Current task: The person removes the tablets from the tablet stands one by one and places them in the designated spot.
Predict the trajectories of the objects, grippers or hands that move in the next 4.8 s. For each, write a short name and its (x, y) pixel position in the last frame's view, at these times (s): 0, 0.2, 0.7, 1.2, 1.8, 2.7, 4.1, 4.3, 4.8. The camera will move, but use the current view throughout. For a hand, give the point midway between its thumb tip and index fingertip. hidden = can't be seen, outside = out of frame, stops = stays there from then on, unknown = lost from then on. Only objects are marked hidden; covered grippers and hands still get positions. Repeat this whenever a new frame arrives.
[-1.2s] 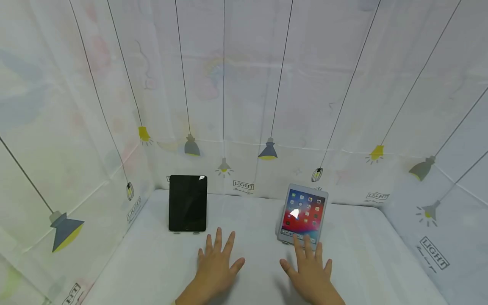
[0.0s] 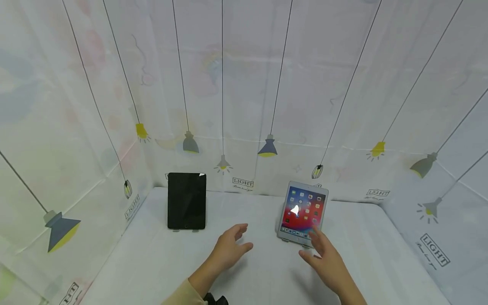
left hand: (257, 232) (260, 230) (265, 224) (274, 216) (280, 205) (284, 195) (294, 192) stops
right hand: (309, 234) (314, 231) (327, 228) (332, 222) (336, 216) (336, 203) (332, 200) stops

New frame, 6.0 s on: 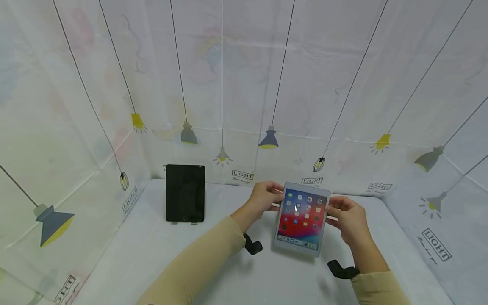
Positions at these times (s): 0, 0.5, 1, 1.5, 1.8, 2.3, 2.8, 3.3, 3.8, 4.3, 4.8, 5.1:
white tablet with lit screen: (302, 219) (300, 228) (298, 238) (296, 247) (296, 252) (296, 258) (295, 263) (294, 268) (293, 271) (293, 273) stops
left hand: (290, 192) (288, 201) (285, 209) (284, 217) (283, 221) (283, 227) (281, 233) (280, 237) (279, 240) (279, 244) stops
right hand: (330, 200) (327, 208) (324, 215) (323, 223) (322, 227) (322, 233) (320, 239) (318, 244) (317, 247) (317, 249) stops

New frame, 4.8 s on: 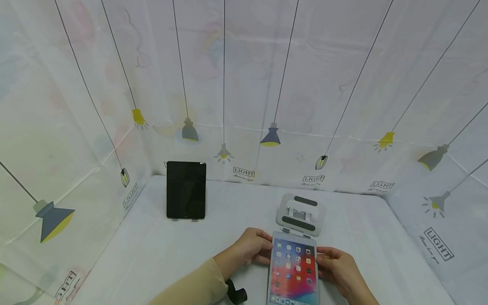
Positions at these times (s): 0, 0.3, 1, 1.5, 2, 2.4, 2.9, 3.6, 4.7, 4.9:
white tablet with lit screen: (294, 273) (293, 273) (293, 275) (294, 277) (284, 279) stops
left hand: (279, 242) (278, 243) (275, 243) (275, 244) (274, 244) (274, 243) (273, 243) (266, 239) (239, 222) (233, 220)
right hand: (320, 250) (321, 250) (321, 253) (321, 253) (322, 255) (323, 254) (324, 254) (320, 248) (293, 232) (288, 229)

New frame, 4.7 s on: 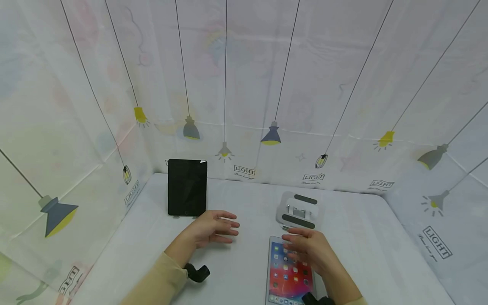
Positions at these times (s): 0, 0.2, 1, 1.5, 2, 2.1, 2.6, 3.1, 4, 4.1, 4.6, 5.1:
left hand: (240, 220) (234, 217) (215, 210) (206, 205) (195, 201) (193, 201) (184, 196) (176, 193) (167, 186) (166, 185) (164, 182) (167, 178)
right hand: (293, 230) (288, 227) (273, 217) (262, 211) (255, 206) (254, 206) (246, 202) (236, 198) (226, 191) (225, 190) (221, 186) (218, 182)

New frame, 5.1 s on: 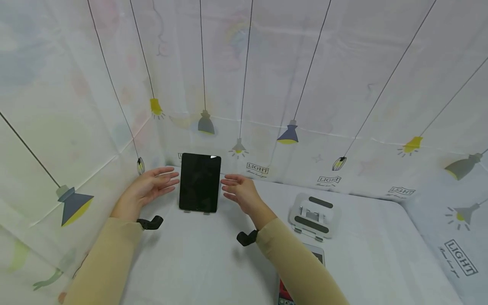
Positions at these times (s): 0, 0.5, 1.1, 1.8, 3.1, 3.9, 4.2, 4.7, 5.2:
black tablet: (200, 182) (200, 182) (200, 182) (199, 184) (199, 184) (200, 192) (201, 195) (200, 199) (202, 204)
left hand: (180, 172) (182, 169) (186, 166) (188, 168) (188, 166) (190, 171) (191, 172) (191, 175) (193, 181)
right hand: (231, 180) (230, 174) (229, 172) (225, 171) (225, 172) (228, 177) (228, 179) (229, 183) (230, 188)

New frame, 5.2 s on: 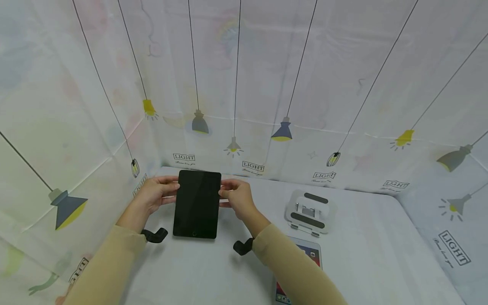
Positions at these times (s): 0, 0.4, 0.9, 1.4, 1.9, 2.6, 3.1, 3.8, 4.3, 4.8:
black tablet: (197, 203) (198, 207) (200, 213) (201, 217) (202, 222) (202, 229) (203, 232) (201, 239) (200, 242) (200, 245)
left hand: (188, 180) (190, 184) (192, 189) (194, 192) (196, 196) (197, 203) (197, 206) (196, 212) (195, 215) (194, 217)
right hand: (225, 187) (226, 190) (228, 195) (230, 198) (231, 203) (233, 209) (232, 213) (231, 219) (231, 220) (231, 223)

